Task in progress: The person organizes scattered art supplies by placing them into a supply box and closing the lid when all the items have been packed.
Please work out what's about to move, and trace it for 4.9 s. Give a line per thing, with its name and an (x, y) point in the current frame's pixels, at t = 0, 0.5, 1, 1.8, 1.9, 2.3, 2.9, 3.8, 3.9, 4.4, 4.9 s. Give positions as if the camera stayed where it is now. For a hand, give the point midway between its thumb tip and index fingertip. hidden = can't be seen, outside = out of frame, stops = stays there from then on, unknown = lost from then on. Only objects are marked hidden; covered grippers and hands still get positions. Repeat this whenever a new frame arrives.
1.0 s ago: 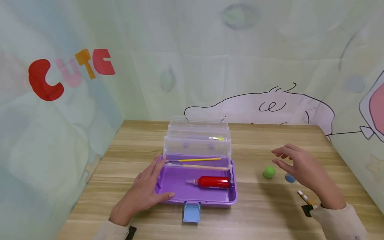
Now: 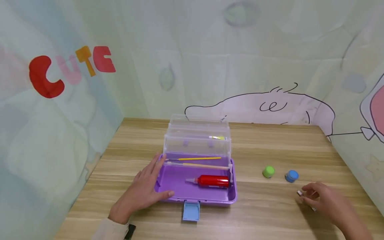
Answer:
small ochre paint tube with white cap: (307, 200) (303, 198) (303, 199) (302, 196) (302, 196) (303, 194) (306, 186) (296, 169) (294, 168) (280, 159) (268, 152)
right hand: (291, 193) (290, 197) (289, 196) (290, 195) (290, 194) (290, 192) (292, 183) (281, 167) (279, 166) (267, 159) (255, 152)

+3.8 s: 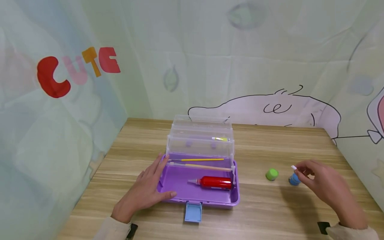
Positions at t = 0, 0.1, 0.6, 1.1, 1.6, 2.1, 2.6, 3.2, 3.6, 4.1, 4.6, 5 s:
small ochre paint tube with white cap: (299, 172) (298, 171) (284, 161) (271, 154) (257, 146) (248, 143) (237, 138) (227, 136) (222, 135) (219, 135) stops
right hand: (285, 170) (282, 168) (271, 161) (258, 154) (244, 147) (235, 143) (224, 140) (216, 137) (210, 137) (206, 137) stops

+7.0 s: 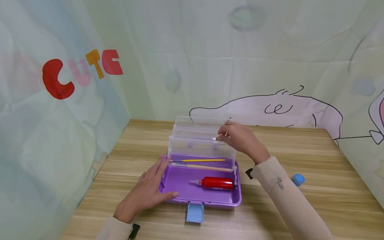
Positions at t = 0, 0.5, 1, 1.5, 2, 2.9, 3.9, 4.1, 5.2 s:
right hand: (212, 138) (222, 136) (241, 142) (258, 149) (275, 162) (286, 177) stops

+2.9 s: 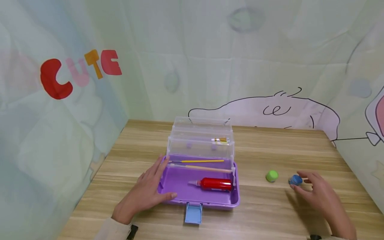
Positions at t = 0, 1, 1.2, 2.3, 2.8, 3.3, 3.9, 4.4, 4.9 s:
small blue paint pot: (295, 181) (295, 180) (295, 180) (296, 178) (296, 171) (289, 160) (269, 146) (253, 137) (242, 131)
right hand: (284, 178) (285, 179) (285, 179) (285, 176) (284, 169) (277, 158) (258, 148) (242, 137) (232, 131)

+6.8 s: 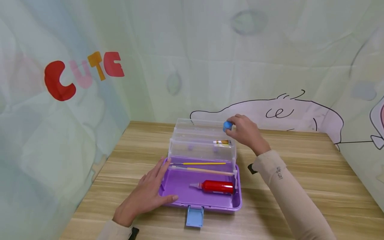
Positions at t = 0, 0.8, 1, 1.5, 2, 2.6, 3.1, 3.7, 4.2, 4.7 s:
right hand: (218, 127) (220, 125) (221, 125) (223, 125) (228, 130) (240, 139) (248, 148) (260, 164) (265, 172) (266, 177)

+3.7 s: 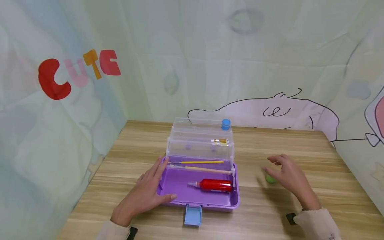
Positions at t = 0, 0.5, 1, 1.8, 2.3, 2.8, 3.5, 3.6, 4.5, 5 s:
small green paint pot: (271, 178) (271, 178) (271, 176) (272, 176) (272, 177) (271, 177) (267, 170) (266, 168) (258, 158) (252, 153)
right hand: (257, 162) (263, 170) (263, 175) (263, 175) (262, 175) (262, 175) (258, 168) (258, 167) (249, 156) (243, 151)

